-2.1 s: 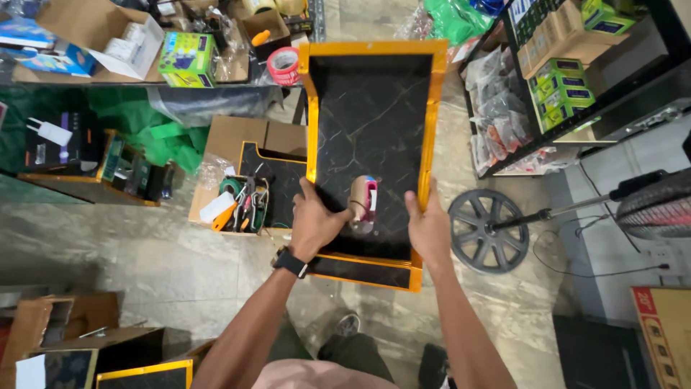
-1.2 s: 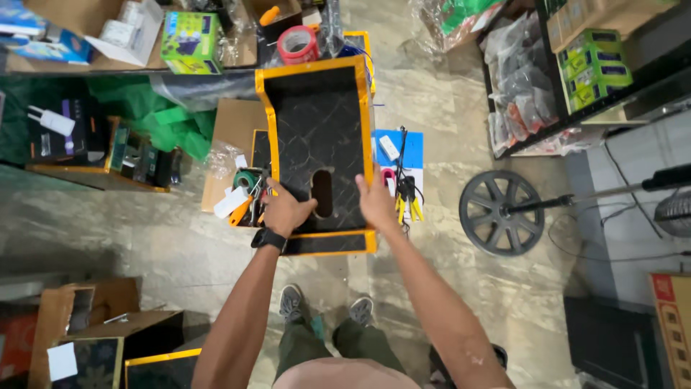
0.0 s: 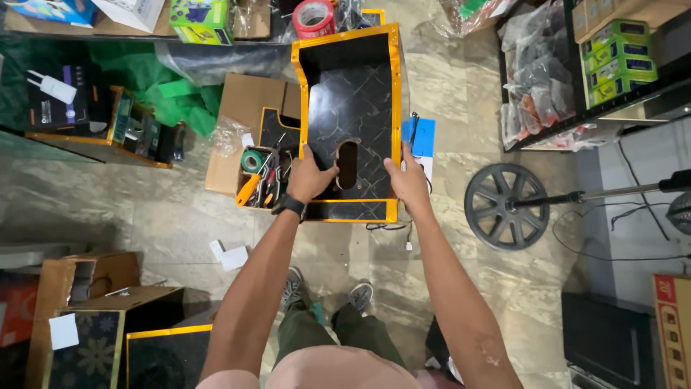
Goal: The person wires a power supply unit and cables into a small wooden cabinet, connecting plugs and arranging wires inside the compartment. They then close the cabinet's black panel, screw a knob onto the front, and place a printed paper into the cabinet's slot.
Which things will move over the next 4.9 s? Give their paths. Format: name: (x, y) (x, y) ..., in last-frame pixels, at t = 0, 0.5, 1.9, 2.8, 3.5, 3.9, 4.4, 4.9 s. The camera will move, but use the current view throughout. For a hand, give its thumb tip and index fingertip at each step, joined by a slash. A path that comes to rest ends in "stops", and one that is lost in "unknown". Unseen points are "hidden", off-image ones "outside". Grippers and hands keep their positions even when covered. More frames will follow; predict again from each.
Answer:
black wooden cabinet with orange trim: (349, 124) (358, 123) (347, 221) (363, 143) (356, 133) (339, 176) (319, 195) (319, 195)
black power cord: hidden hidden (354, 244) (354, 244) (354, 244) (361, 241) (274, 243) (310, 236)
left hand: (336, 170)/(302, 145) (391, 232)/(375, 183) (378, 187)/(335, 160) (365, 135)/(359, 93) (345, 117)/(338, 102) (321, 147)/(320, 141) (260, 220)/(259, 219) (297, 230)/(287, 234)
right hand: (386, 161)/(404, 140) (412, 172)/(408, 176) (393, 195)/(404, 157) (400, 75)/(422, 46) (428, 161)/(421, 157) (380, 233)/(382, 225) (357, 189)/(356, 179) (368, 180)/(356, 196)

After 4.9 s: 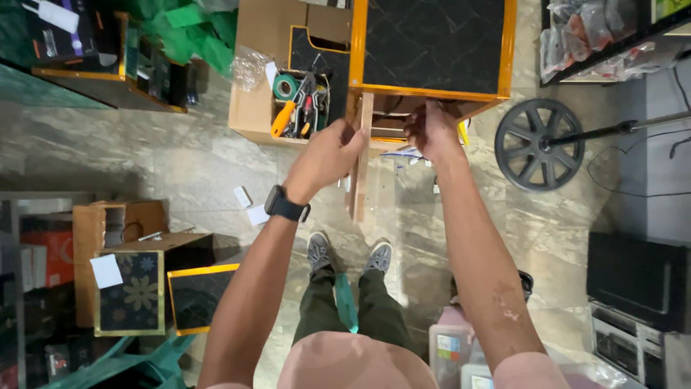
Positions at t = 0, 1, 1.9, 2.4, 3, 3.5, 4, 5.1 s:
black wooden cabinet with orange trim: (430, 59) (430, 59) (430, 59) (430, 59) (430, 59) (453, 58) (444, 54) (451, 120)
black power cord: (408, 113) (432, 116) (419, 111) hidden hidden hidden hidden hidden
left hand: (365, 132)/(349, 142) (367, 137)/(358, 135) (357, 162)/(367, 145) (413, 118)/(406, 104) (441, 124)/(432, 76) (470, 103)/(469, 75) (461, 107)/(474, 77) (389, 111)/(395, 78)
right hand: (427, 88)/(413, 109) (392, 130)/(405, 123) (400, 87)/(400, 82) (469, 140)/(461, 135) (447, 136)/(448, 129) (441, 146)/(435, 146) (431, 126)/(418, 110) (398, 144)/(396, 139)

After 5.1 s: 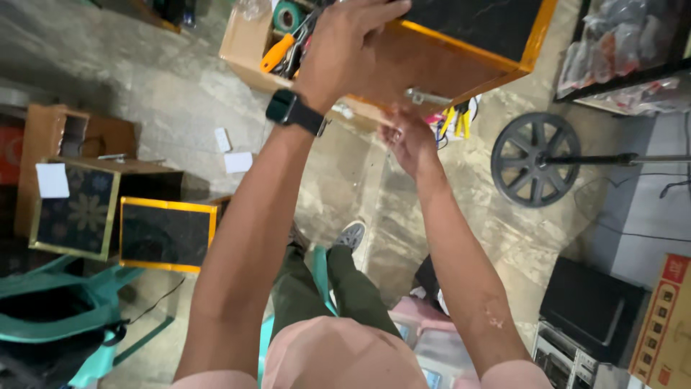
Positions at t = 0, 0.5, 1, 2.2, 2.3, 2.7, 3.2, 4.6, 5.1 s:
small whitish fastener: hidden hidden hidden (302, 145) (306, 150) (327, 162) (373, 150) (412, 102) (418, 98)
left hand: (388, 49)/(403, 4) (289, 92)/(294, 82) (287, 150)/(290, 146) (311, 142)/(311, 140) (313, 146)/(313, 143) (327, 160)/(328, 161) (357, 159)/(368, 154) (415, 87)/(424, 93) (417, 94)/(429, 99)
right hand: (392, 105)/(392, 99) (341, 120)/(340, 116) (296, 145)/(298, 144) (303, 142)/(303, 135) (306, 148)/(306, 140) (329, 162)/(328, 158) (376, 148)/(371, 150) (419, 107)/(417, 97) (419, 104)/(417, 95)

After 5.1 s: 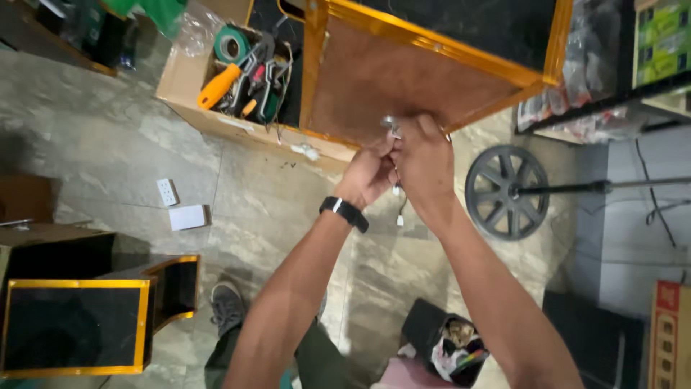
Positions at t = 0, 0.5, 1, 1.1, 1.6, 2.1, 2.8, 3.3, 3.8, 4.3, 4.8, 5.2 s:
black wooden cabinet with orange trim: (432, 59) (432, 59) (432, 59) (432, 59) (432, 59) (432, 59) (432, 59) (432, 59) (432, 59) (432, 59) (424, 22) outside
small whitish fastener: (394, 134) (395, 136) (379, 149) (382, 150) (390, 165) (405, 168) (393, 134) (391, 133) (392, 136) hidden hidden hidden
left hand: (392, 130)/(406, 136) (393, 127)/(405, 131) (375, 140)/(383, 148) (379, 141)/(387, 146) (387, 167)/(386, 166) (392, 170)/(395, 166) (381, 122)/(394, 130) (387, 127)/(397, 137) (394, 132)/(403, 135) (391, 142)/(395, 144) (456, 130)/(459, 128) outside
right hand: (398, 142)/(394, 130) (406, 140)/(409, 123) (410, 144)/(410, 137) (404, 148)/(406, 138) (397, 170)/(400, 159) (410, 162)/(405, 165) (404, 141)/(398, 133) (393, 148)/(390, 127) (394, 139)/(398, 126) (447, 141)/(450, 140) (548, 75)/(489, 73) (507, 18)/(498, 13)

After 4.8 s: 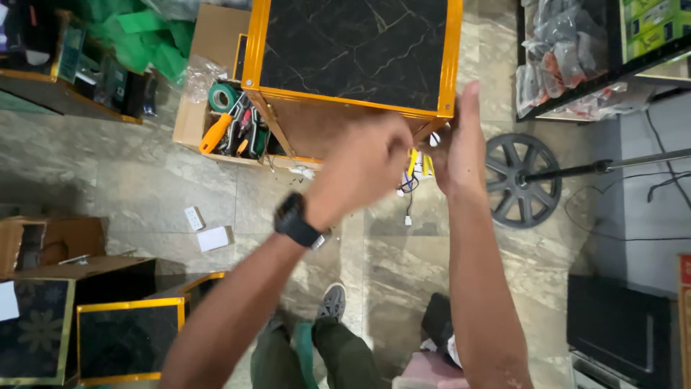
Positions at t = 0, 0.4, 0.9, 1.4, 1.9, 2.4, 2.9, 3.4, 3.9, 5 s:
black wooden cabinet with orange trim: (354, 70) (359, 27) (367, 17) (370, 47) (417, 29) (413, 47) (393, 67) (388, 74) (387, 72) (371, 176)
left hand: (397, 152)/(401, 149) (337, 45)/(328, 13) outside outside outside (362, 53)/(360, 53) (333, 132)/(336, 133) (330, 148)/(332, 138) (361, 140)/(351, 120) outside
right hand: (477, 91)/(434, 91) (428, 52)/(426, 45) outside outside outside (497, 71)/(498, 65) (447, 149)/(440, 151) (445, 156)/(437, 141) (448, 141)/(444, 132) outside

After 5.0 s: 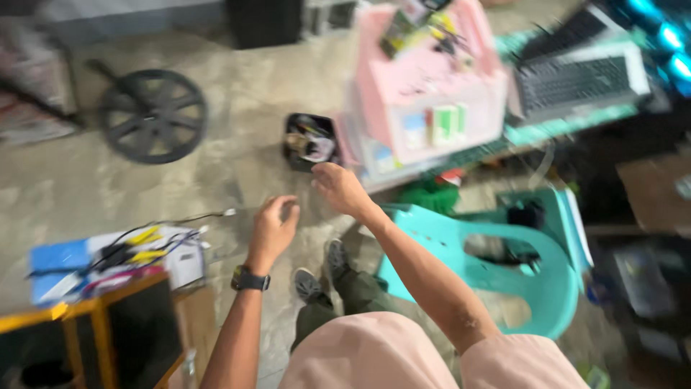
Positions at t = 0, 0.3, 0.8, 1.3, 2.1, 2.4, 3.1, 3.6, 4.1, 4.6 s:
green and white cable tester: (447, 123) (447, 123) (463, 120) (461, 74) (456, 59) stops
translucent flip lid of the pink storage box: (437, 128) (437, 128) (437, 128) (437, 128) (453, 123) (473, 109) (462, 55) stops
white paper slip: hidden hidden hidden hidden hidden hidden (452, 116) (448, 116) (435, 125) (465, 120)
left hand: (294, 209)/(292, 199) (399, 208)/(400, 197) (453, 153)/(443, 133) (456, 104)/(447, 83) (471, 152)/(476, 150) (483, 132)/(491, 124) (432, 126)/(437, 103) (438, 124)/(442, 113) (434, 138)/(435, 127) (428, 127)/(424, 117)
right hand: (315, 184)/(315, 170) (415, 186)/(417, 181) (465, 150)/(472, 139) (472, 106)/(472, 91) (488, 150)/(489, 148) (489, 154)/(487, 150) (448, 125)/(444, 113) (451, 123)/(448, 115) (447, 126)/(449, 123) (474, 102)/(474, 100)

